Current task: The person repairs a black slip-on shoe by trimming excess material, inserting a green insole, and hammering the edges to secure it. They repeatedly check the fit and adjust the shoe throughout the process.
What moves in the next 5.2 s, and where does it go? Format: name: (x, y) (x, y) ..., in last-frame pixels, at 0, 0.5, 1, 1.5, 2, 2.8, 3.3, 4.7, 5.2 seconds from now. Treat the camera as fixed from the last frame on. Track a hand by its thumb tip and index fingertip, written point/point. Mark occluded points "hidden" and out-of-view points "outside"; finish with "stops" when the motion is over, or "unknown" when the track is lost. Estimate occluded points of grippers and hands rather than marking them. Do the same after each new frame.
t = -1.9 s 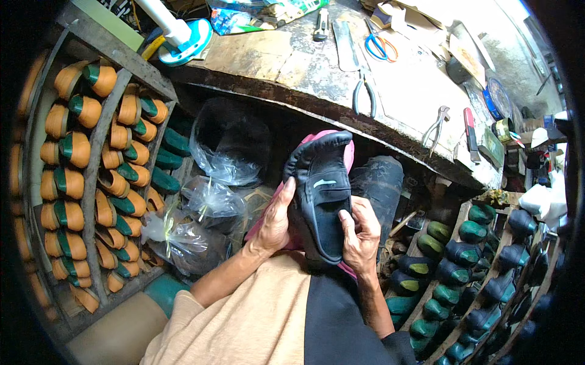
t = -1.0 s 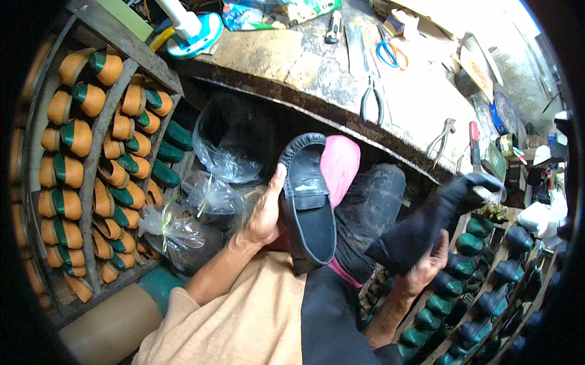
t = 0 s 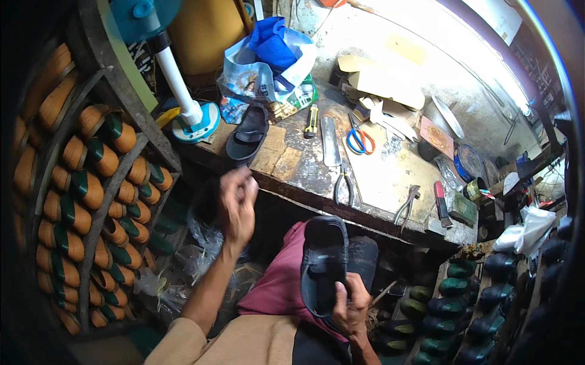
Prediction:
black loafer upper: (324, 269) (314, 273) (322, 274) (511, 254) (431, 231) (323, 274) (328, 280) (341, 271) (351, 271)
blue and orange scissors: (358, 138) (358, 138) (358, 138) (358, 138) (358, 138) (358, 138) (358, 138) (358, 304) (356, 301)
left hand: (251, 181)/(248, 170) (305, 246)/(315, 241) (311, 257)/(325, 255) (278, 241)/(290, 240) (253, 244)/(261, 242) (293, 230)/(315, 230) (327, 246)/(333, 248) (340, 236)/(349, 239) (352, 245)/(362, 243)
right hand: (341, 285)/(340, 279) (340, 261)/(347, 252) (351, 247)/(337, 250) (519, 261)/(524, 249) (449, 232)/(460, 220) (352, 275)/(346, 279) (352, 253)/(346, 265) (349, 304)/(345, 293) (351, 294)/(348, 294)

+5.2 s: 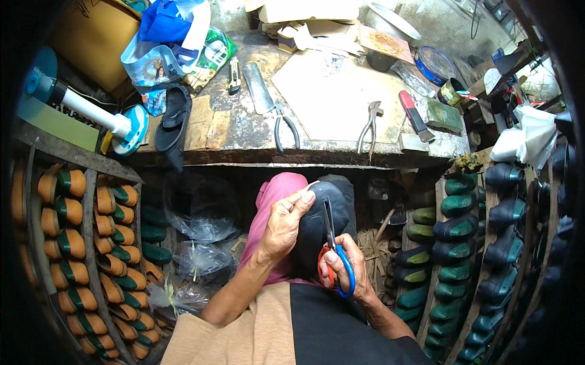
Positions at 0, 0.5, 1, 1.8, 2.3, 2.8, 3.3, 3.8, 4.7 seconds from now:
black loafer upper: (320, 224) (316, 227) (313, 227) (315, 228) (301, 222) (298, 216) (297, 219) (308, 237) (268, 229)
blue and orange scissors: (334, 258) (327, 258) (326, 259) (328, 257) (350, 215) (290, 72) (285, 66) stops
left hand: (310, 194)/(323, 187) (305, 199)/(320, 191) (301, 200)/(315, 194) (303, 202)/(318, 199) (281, 183)/(291, 185) (282, 183)/(278, 175) (283, 184)/(288, 181) (289, 208)/(283, 191) (257, 216)/(252, 195)
right hand: (325, 251)/(326, 250) (318, 253)/(321, 252) (313, 254)/(316, 254) (317, 253)/(319, 255) (332, 217)/(343, 200) (295, 73)/(301, 71) (310, 209)/(304, 187) (333, 217)/(335, 199) (282, 225)/(285, 214)

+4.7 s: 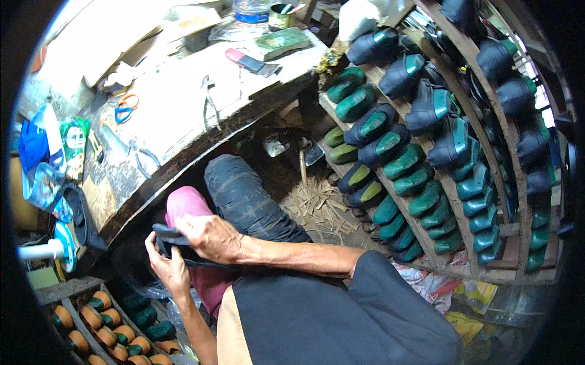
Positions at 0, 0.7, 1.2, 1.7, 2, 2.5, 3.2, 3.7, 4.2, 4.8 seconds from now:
black loafer upper: (187, 248) (216, 241) (217, 242) (212, 238) (212, 238) (201, 228) (204, 224) (199, 230) (194, 239) (196, 236)
green shoe last with tan insole: (414, 181) (414, 181) (408, 174) (404, 194) (342, 214) (272, 156) (233, 254) (215, 242) (208, 247) (197, 244)
left hand: (174, 243)/(158, 229) (179, 238)/(168, 225) (183, 236)/(174, 223) (181, 236)/(171, 224) (180, 235)/(172, 224) (176, 223)/(169, 216) (185, 215)/(171, 203) (187, 219)/(167, 197) (181, 230)/(168, 201) (184, 231)/(168, 205)
right hand: (193, 237)/(186, 227) (429, 186)/(427, 196) (414, 165)/(411, 167) (382, 197)/(378, 199) (342, 211)/(330, 209) (356, 218)/(270, 202) (284, 276)/(261, 231) (286, 263)/(250, 233) (269, 277)/(230, 242) (266, 269)/(230, 235)

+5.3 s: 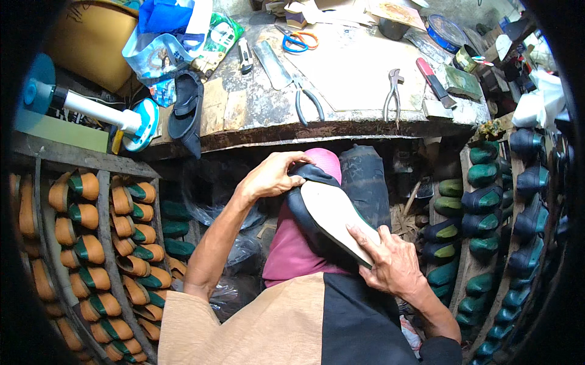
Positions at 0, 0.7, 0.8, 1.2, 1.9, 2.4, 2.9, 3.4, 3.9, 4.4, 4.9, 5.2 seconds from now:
black loafer upper: (309, 208) (305, 204) (301, 203) (297, 209) (309, 191) (348, 151) (353, 170) (345, 175) (345, 174) (342, 179) (329, 159) (314, 167)
green shoe last with tan insole: (336, 219) (333, 214) (327, 212) (331, 221) (336, 213) (346, 200) (344, 212) (341, 215) (342, 216) (338, 217) (331, 205) (340, 214)
left hand: (303, 180)/(312, 162) (296, 175)/(296, 159) (292, 172)/(295, 157) (287, 184)/(293, 163) (310, 175)/(300, 153) (352, 178)/(340, 127) (353, 199)/(345, 145) (342, 201)/(337, 145) (351, 193)/(348, 157) (344, 191)/(346, 152) (326, 168)/(316, 143) (309, 168)/(303, 143)
right hand: (364, 268)/(351, 226) (359, 260)/(345, 221) (352, 260)/(338, 221) (354, 265)/(342, 227) (345, 263)/(347, 223) (364, 206)/(381, 192) (392, 188)/(396, 189) (361, 206)/(373, 194) (369, 195)/(375, 193) (358, 213)/(362, 205) (318, 254)/(348, 211) (350, 263)/(368, 236)

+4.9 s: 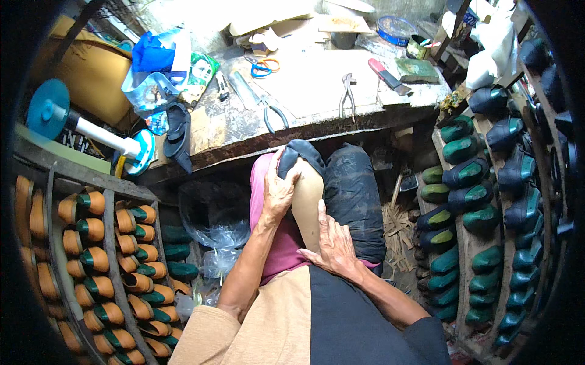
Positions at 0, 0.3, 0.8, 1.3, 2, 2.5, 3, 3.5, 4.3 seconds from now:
black loafer upper: (300, 161) (281, 163) (294, 197) (302, 185) (305, 191) (320, 189) (321, 190) (317, 194) (299, 187)
green shoe last with tan insole: (307, 201) (310, 202) (328, 223) (321, 203) (315, 220) (323, 227) (324, 226) (321, 229) (316, 215)
left hand: (297, 168)/(287, 149) (278, 166)/(272, 147) (283, 165)/(300, 156) (301, 160)/(315, 155) (300, 161)/(312, 147) (311, 152)/(335, 156) (317, 155)/(339, 160) (309, 164)/(331, 164) (288, 161)/(301, 158)
right hand: (305, 250)/(324, 203) (331, 250)/(337, 216) (346, 270)/(345, 242) (332, 256)/(325, 230) (320, 258)/(327, 229) (354, 208)/(358, 201) (350, 215)/(354, 205) (346, 226)/(350, 219) (333, 271)/(330, 247)

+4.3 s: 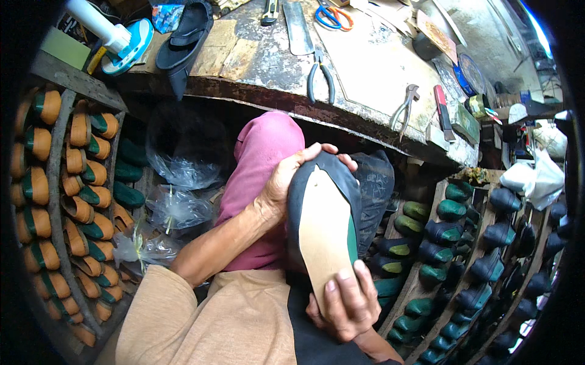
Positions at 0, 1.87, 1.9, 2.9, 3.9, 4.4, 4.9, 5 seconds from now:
black loafer upper: (320, 190) (339, 207) (335, 204) (332, 185) (344, 204) (333, 199) (339, 187) (338, 181)
green shoe last with tan insole: (327, 233) (345, 243) (342, 240) (320, 227) (325, 237) (323, 234) (321, 227) (319, 222)
left hand: (316, 145)/(334, 152) (303, 140)/(322, 133) (304, 140)/(322, 130) (341, 160)/(350, 160) (351, 195)/(352, 181) (325, 175)/(331, 191) (346, 170)/(354, 158) (348, 161)/(360, 157)
right hand: (317, 295)/(333, 280) (378, 281)/(359, 270) (376, 276)/(358, 264) (340, 208)/(349, 207) (373, 204)/(371, 197) (350, 174)/(325, 177) (364, 167)/(341, 155) (368, 163)/(344, 154)

